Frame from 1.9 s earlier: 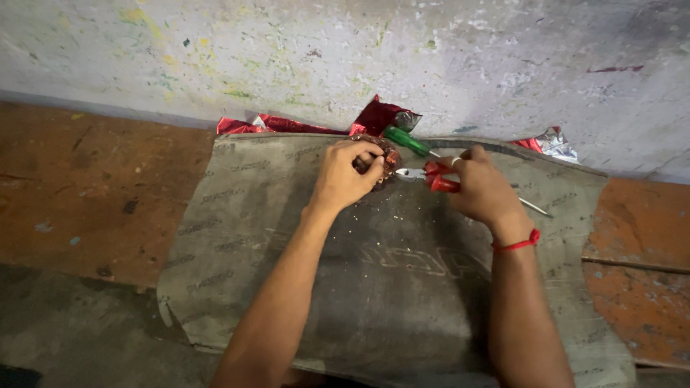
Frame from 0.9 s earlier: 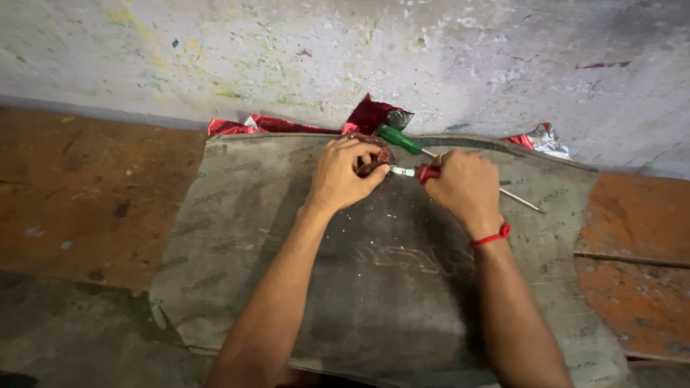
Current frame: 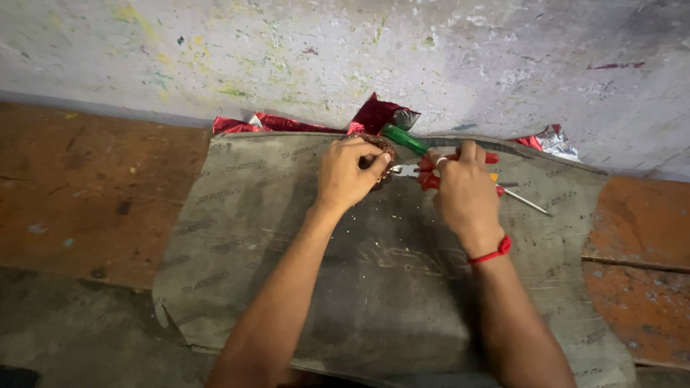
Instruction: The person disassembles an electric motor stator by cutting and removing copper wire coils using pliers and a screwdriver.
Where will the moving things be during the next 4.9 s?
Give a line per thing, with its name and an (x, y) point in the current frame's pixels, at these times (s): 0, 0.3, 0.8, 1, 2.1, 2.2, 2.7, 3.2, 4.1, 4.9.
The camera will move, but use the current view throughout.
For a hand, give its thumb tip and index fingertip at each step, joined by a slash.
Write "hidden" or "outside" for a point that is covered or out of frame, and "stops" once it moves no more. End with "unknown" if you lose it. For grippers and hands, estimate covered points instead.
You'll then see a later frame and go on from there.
red-handled cutting pliers: (430, 172) (428, 174) (429, 173) (429, 172) (429, 176) (429, 176) (441, 192) (437, 192) (448, 173) (448, 142)
left hand: (388, 156)/(382, 154) (388, 158)/(382, 155) (385, 156)/(381, 156) (383, 154)/(378, 154) (370, 151)/(375, 152) (371, 152)/(376, 152) (356, 168)/(366, 165) (367, 192)/(367, 162) (362, 190)/(373, 159) (373, 185)/(362, 170)
right hand: (442, 181)/(428, 154) (440, 184)/(429, 159) (428, 168)/(435, 168) (433, 179)/(429, 165) (430, 174)/(439, 175) (431, 176)/(437, 176) (455, 211)/(459, 210) (450, 210)/(449, 207) (458, 185)/(450, 174) (463, 166)/(445, 117)

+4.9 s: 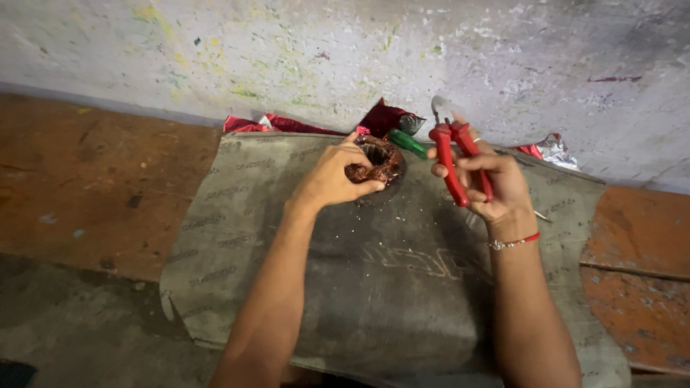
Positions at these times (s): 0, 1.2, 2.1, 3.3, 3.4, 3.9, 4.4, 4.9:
red-handled cutting pliers: (454, 144) (434, 178) (421, 181) stops
left hand: (379, 185)/(368, 170) (378, 166)/(360, 165) stops
right hand: (468, 168)/(451, 121) (452, 197)/(420, 161) (426, 194)/(411, 165) (427, 190)/(416, 161) (431, 192)/(417, 159) (430, 184)/(415, 152) (427, 191)/(418, 171) (430, 193)/(418, 159)

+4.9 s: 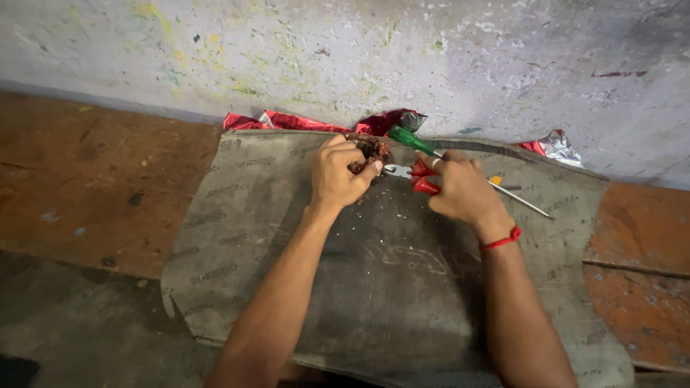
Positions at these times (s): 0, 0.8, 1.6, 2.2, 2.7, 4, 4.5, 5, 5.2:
red-handled cutting pliers: (425, 177) (425, 180) (426, 179) (426, 175) (432, 173) (435, 165) (436, 161) (448, 114) (429, 125)
left hand: (378, 164)/(358, 169) (378, 166)/(358, 169) (378, 167)/(360, 170) (378, 166)/(358, 171) (377, 165)/(359, 170) (360, 134)/(350, 139) stops
right hand: (432, 192)/(419, 158) (429, 192)/(421, 177) (438, 187)/(430, 176) (435, 195)/(422, 157) (443, 184)/(436, 177) (440, 173)/(450, 157) (456, 155)/(468, 137) (489, 110)/(512, 74) (471, 118)/(481, 83)

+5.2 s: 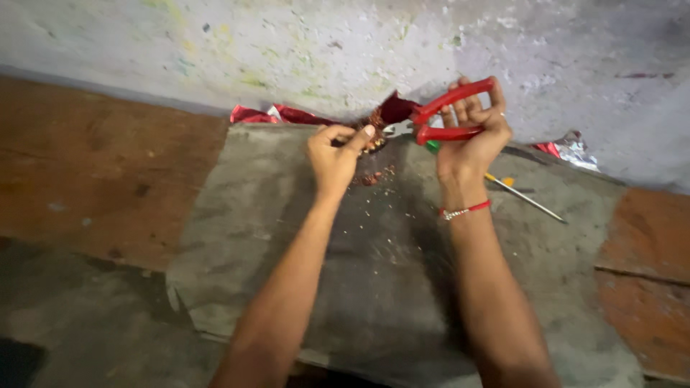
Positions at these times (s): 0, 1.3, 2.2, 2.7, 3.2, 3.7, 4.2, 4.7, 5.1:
red-handled cutting pliers: (438, 121) (436, 139) (436, 140) (433, 144) (426, 151) (438, 144) (442, 139) (437, 139) (438, 134)
left hand: (369, 131)/(358, 138) (375, 136)/(363, 140) stops
right hand: (482, 114)/(493, 79) (478, 127)/(487, 107) (476, 123)/(492, 101) (473, 133)/(487, 116) (439, 149)/(475, 124) (478, 134)/(494, 117) (488, 128)/(511, 94) (477, 130)/(508, 93) (478, 117)/(511, 94)

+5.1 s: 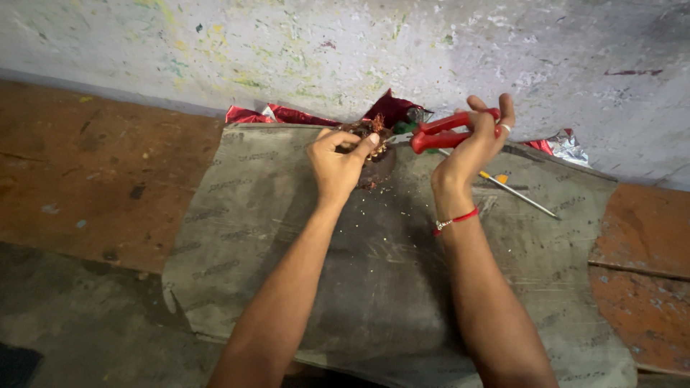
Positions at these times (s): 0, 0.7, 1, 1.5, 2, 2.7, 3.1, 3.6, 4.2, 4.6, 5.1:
left hand: (374, 137)/(362, 141) (371, 136)/(359, 139) (371, 135)/(359, 139) (370, 135)/(359, 139) (372, 135)/(360, 140) (381, 144)/(370, 148) (383, 148)/(372, 152) (385, 146)/(371, 152) (384, 151)/(372, 155) (378, 143)/(369, 146) (362, 129)/(353, 134)
right hand: (475, 116)/(508, 93) (467, 120)/(500, 88) (460, 124)/(493, 95) (462, 126)/(493, 96) (451, 140)/(497, 114) (470, 127)/(484, 110) (474, 116)/(482, 102) (468, 128)/(483, 105) (471, 123)/(484, 115) (479, 132)/(481, 125) (487, 125)/(500, 103)

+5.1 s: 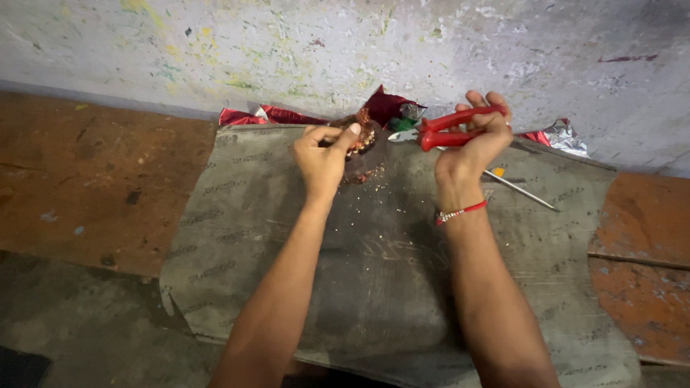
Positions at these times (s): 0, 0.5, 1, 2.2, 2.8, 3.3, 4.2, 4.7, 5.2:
red-handled cutting pliers: (440, 130) (432, 122) (428, 125) (425, 140) (431, 142) (436, 135) (431, 133) (426, 133) (424, 137)
left hand: (354, 127)/(346, 133) (348, 124)/(340, 130) (356, 129)/(347, 135) (368, 136)/(357, 141) (376, 146)/(366, 152) (364, 136)/(355, 142) stops
right hand: (479, 119)/(492, 97) (471, 116)/(491, 78) (466, 115)/(483, 85) (460, 127)/(468, 118) (471, 123)/(469, 123) (475, 119)/(477, 104) (473, 118)/(484, 92) (463, 121)/(486, 95) (459, 127)/(486, 98)

